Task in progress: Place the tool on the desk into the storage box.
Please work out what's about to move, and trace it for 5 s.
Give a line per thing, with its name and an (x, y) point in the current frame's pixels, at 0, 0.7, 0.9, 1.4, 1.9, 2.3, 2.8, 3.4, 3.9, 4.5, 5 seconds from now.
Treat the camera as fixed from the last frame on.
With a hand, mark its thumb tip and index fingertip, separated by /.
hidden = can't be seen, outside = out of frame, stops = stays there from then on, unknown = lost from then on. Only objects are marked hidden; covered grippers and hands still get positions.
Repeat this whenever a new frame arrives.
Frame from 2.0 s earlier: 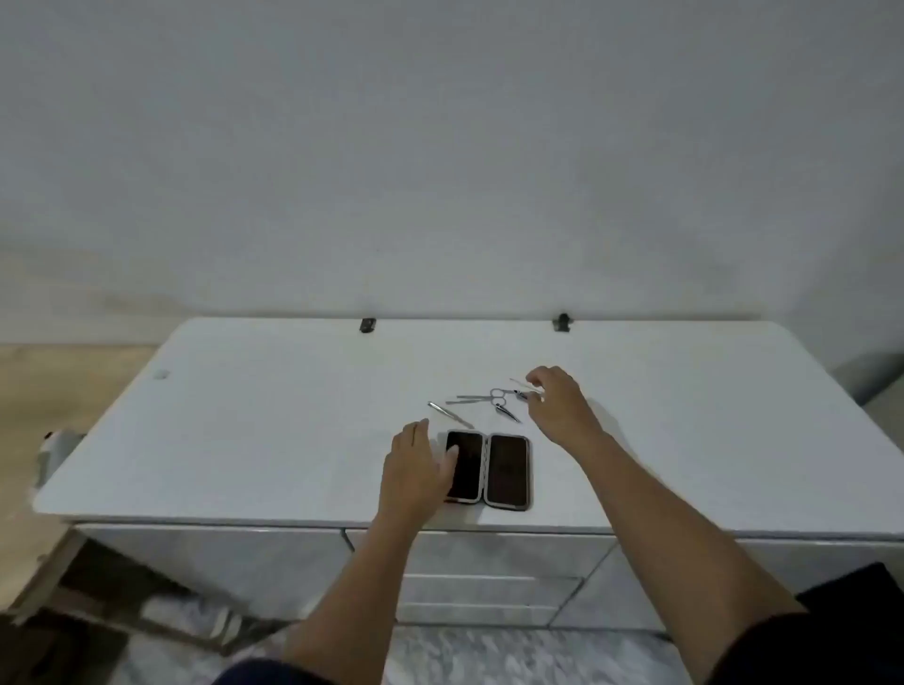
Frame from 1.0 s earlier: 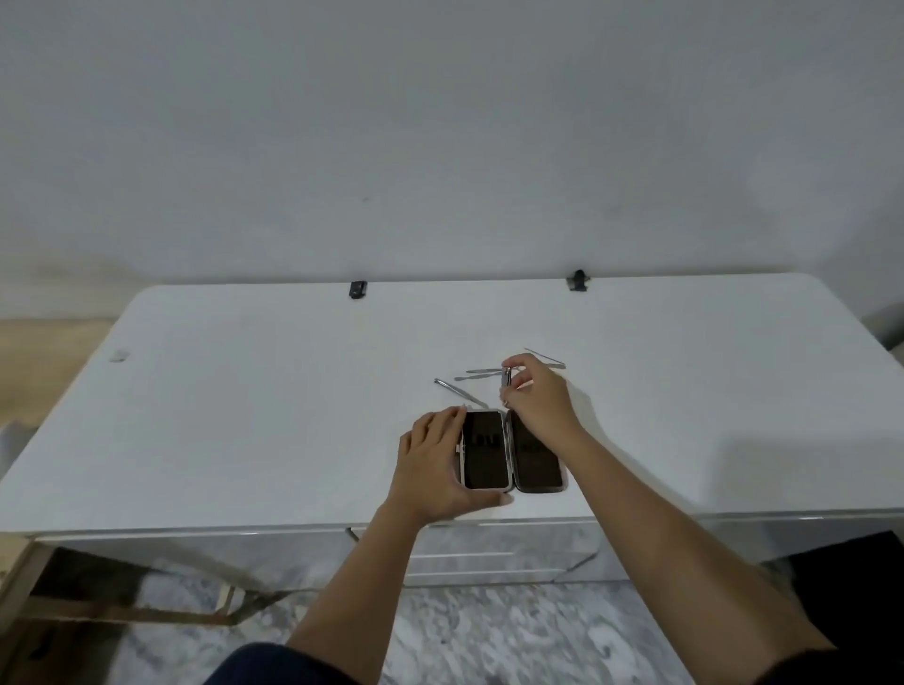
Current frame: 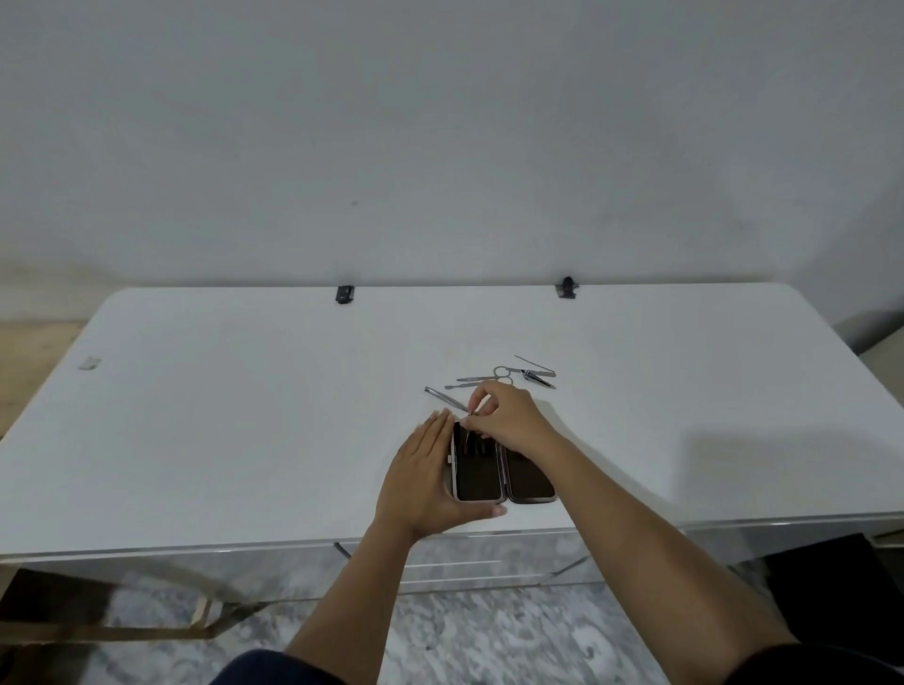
straight nail clipper: (468, 431) (467, 453) stops
slanted nail clipper: (538, 380) (538, 380) (538, 380) (527, 374) (531, 370) (491, 406) (484, 432) (485, 455) stops
right hand: (464, 423)/(472, 411) (467, 434)/(466, 435) (471, 419)/(466, 427) (543, 392)/(531, 371) (530, 379)/(522, 359) (479, 404)/(488, 393) (475, 416)/(483, 413) (478, 441)/(475, 433) (486, 431)/(476, 428) (498, 379)/(495, 380) (503, 376)/(500, 373)

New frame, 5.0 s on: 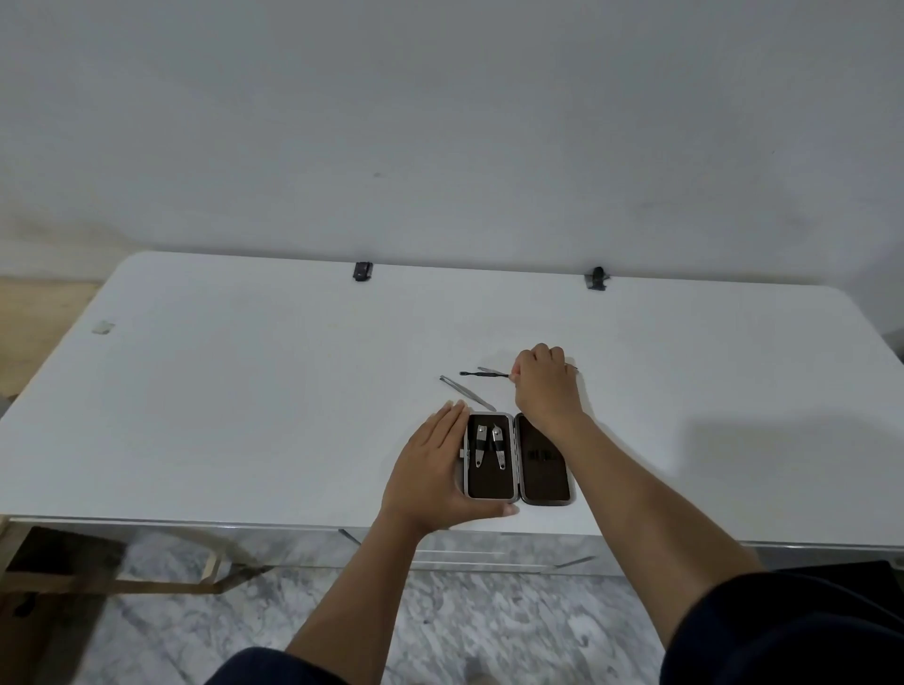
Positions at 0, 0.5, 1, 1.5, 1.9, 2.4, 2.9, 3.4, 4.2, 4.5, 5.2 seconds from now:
small metal scissors: (506, 373) (520, 366) (509, 416) (505, 501) (503, 495) (493, 476) (488, 469) stops
right hand: (522, 370)/(519, 365) (534, 372)/(525, 369) (519, 429)/(517, 424) (525, 505)/(516, 500) (525, 501)/(511, 498) (510, 486)/(508, 482) (494, 474)/(511, 477) (507, 452)/(512, 463) (500, 380)/(497, 379) (509, 380)/(500, 382) (520, 393)/(511, 383)

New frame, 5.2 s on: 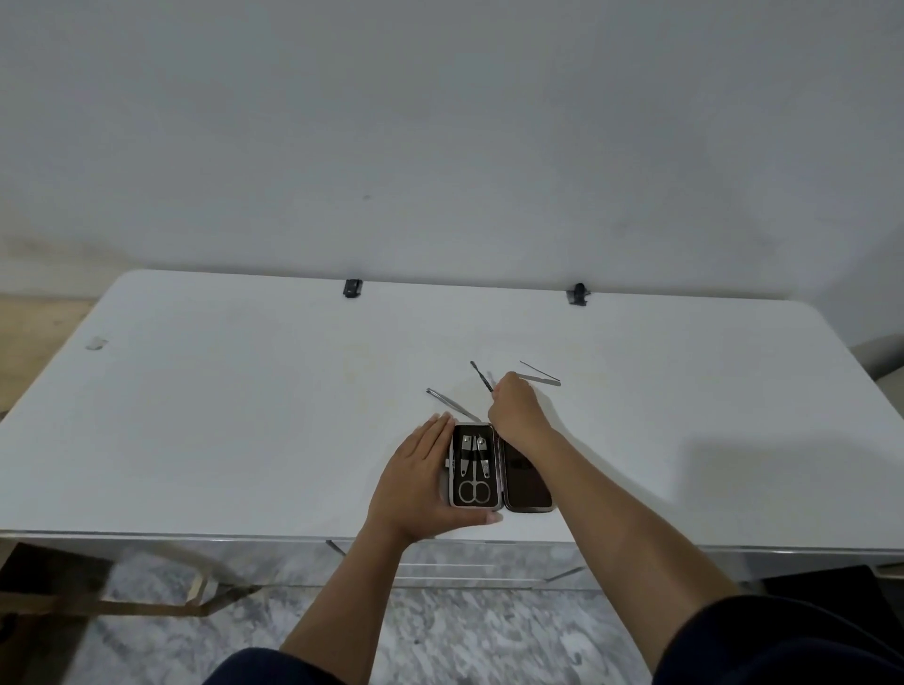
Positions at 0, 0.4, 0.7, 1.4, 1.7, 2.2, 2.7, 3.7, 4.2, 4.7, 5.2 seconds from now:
double-ended cuticle pusher: (484, 380) (513, 389) (547, 394) (533, 488) (536, 491) (536, 485) (532, 467) stops
flat metal nail file: (538, 379) (538, 379) (538, 379) (538, 379) (538, 379) (538, 379) (538, 379) (534, 378) (535, 389) (540, 389) (536, 432)
right hand: (504, 404)/(495, 395) (500, 405)/(511, 366) (533, 395)/(532, 388) (534, 492)/(533, 495) (547, 499)/(534, 500) (536, 484)/(536, 495) (536, 494)/(534, 477) (556, 394)/(549, 376) (553, 394)/(554, 390) (551, 398)/(551, 400) (539, 435)/(545, 444)

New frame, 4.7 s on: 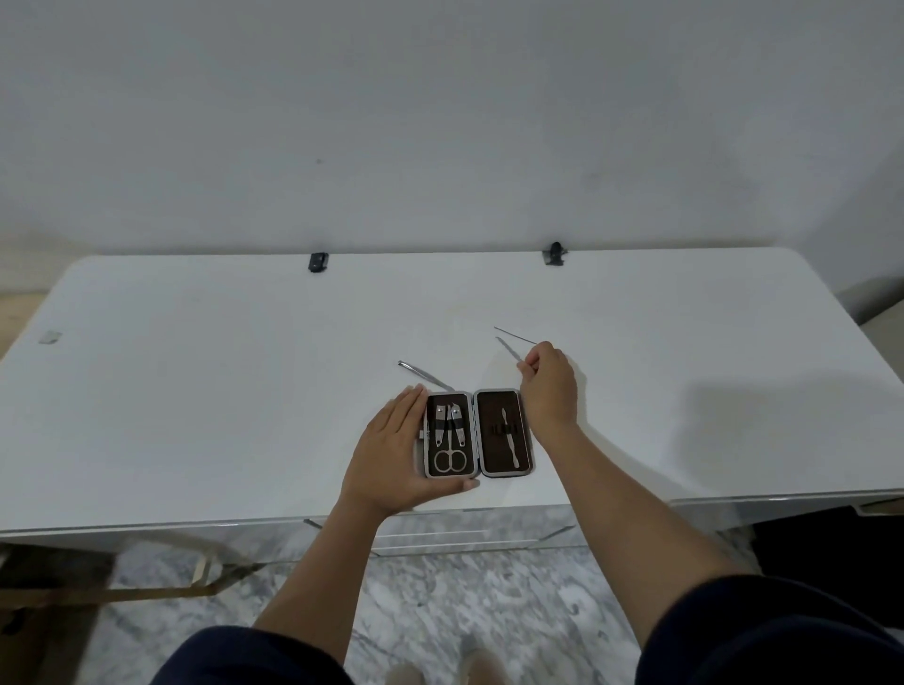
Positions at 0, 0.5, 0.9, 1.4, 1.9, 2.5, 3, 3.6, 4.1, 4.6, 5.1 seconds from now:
flat metal nail file: (514, 354) (510, 398) (496, 451) (497, 460) (489, 443) hidden hidden hidden (489, 439) stops
metal tweezers: (425, 376) (425, 376) (425, 376) (425, 376) (425, 376) (425, 376) (423, 375) (452, 361) (506, 453) (504, 459) (499, 440)
right hand: (527, 363)/(527, 366) (514, 402)/(519, 410) (506, 461)/(504, 466) (506, 474)/(503, 481) (495, 459)/(491, 459) (494, 422)/(484, 411) (438, 380)/(441, 383) (462, 375)/(460, 375) (523, 472)/(514, 479) (510, 478)/(510, 489) (502, 451)/(512, 468)

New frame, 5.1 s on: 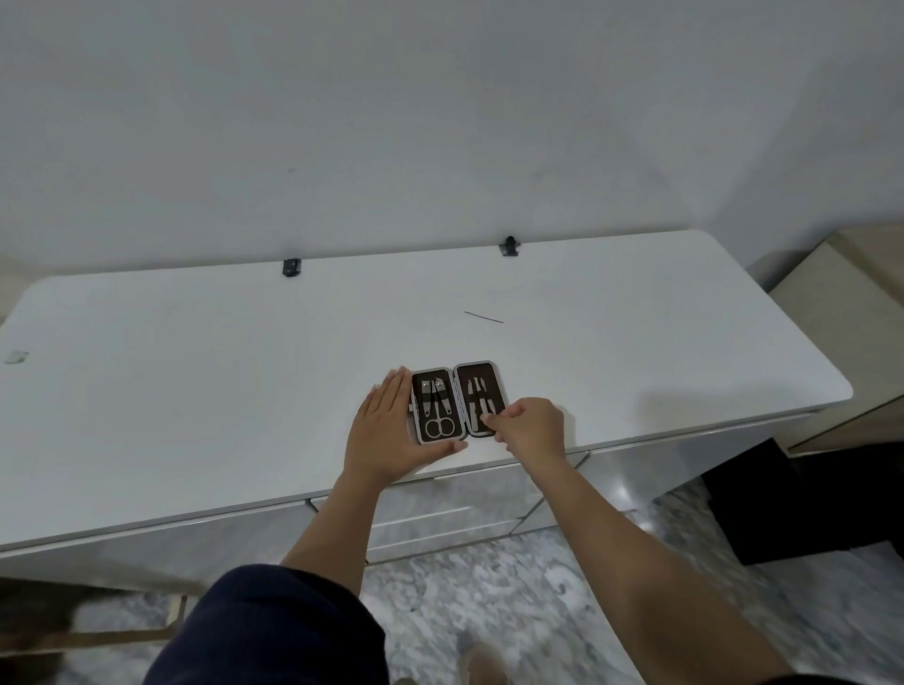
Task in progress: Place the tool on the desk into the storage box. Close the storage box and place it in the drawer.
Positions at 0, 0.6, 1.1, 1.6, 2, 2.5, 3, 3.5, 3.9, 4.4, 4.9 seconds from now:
brown checkered manicure case: (459, 403) (459, 402) (461, 401) (460, 400) (460, 399) (462, 404) (460, 403) (459, 404) (459, 403) (460, 393) (457, 374)
thin metal ear pick: (483, 316) (483, 316) (483, 316) (482, 316) (491, 321) (515, 396) (502, 415) (493, 402) (493, 392) stops
left hand: (464, 442)/(408, 365) (466, 440)/(409, 365) (464, 437)/(408, 365) (463, 435)/(408, 364) (465, 435)/(409, 361) (466, 440)/(409, 364) (464, 443)/(408, 366) (463, 443)/(406, 365) (465, 445)/(409, 363) (474, 438)/(425, 363) (452, 414)/(429, 372)
right hand: (485, 413)/(496, 425) (488, 415)/(479, 403) (504, 345)/(501, 336) (503, 321)/(498, 322) (513, 337)/(508, 336) (524, 403)/(516, 396) (519, 441)/(514, 441) (512, 421)/(501, 417) (512, 408)/(507, 395) (514, 404)/(512, 406) (499, 358)/(494, 336)

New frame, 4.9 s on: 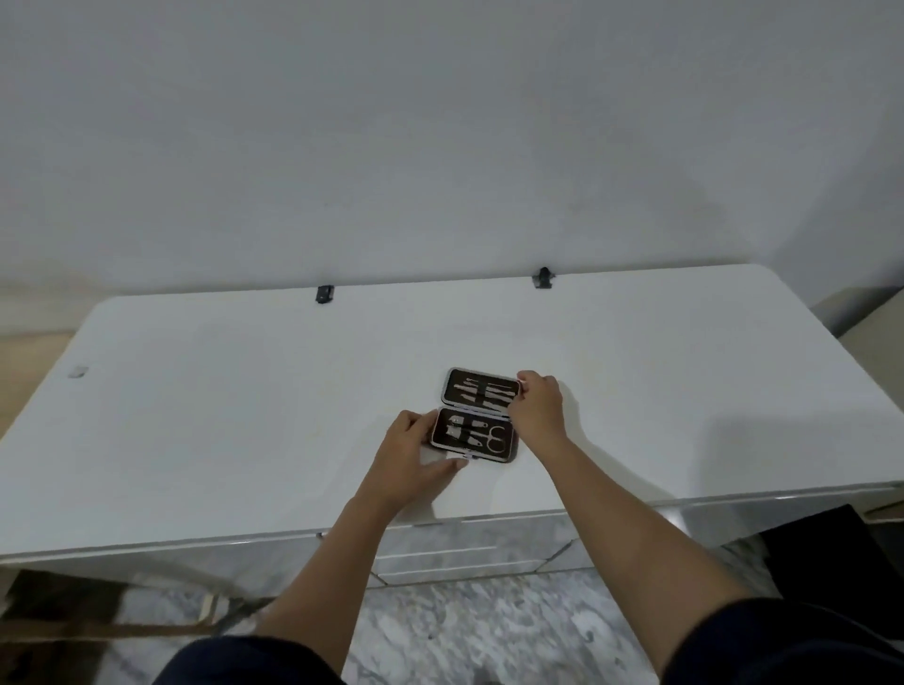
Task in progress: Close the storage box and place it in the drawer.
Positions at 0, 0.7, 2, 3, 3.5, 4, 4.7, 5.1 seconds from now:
white drawer: (455, 537) (455, 537) (455, 537) (463, 542) (473, 569) outside outside outside
left hand: (466, 459)/(447, 411) (462, 456)/(445, 413) (457, 433)/(436, 404) (422, 554)/(422, 538) (433, 560)/(423, 572) outside outside (414, 510)/(407, 491)
right hand: (521, 400)/(519, 375) (523, 391)/(510, 383) (493, 437)/(487, 410) (495, 549)/(489, 526) (500, 558)/(507, 563) outside/(518, 677) outside (510, 527)/(504, 499)

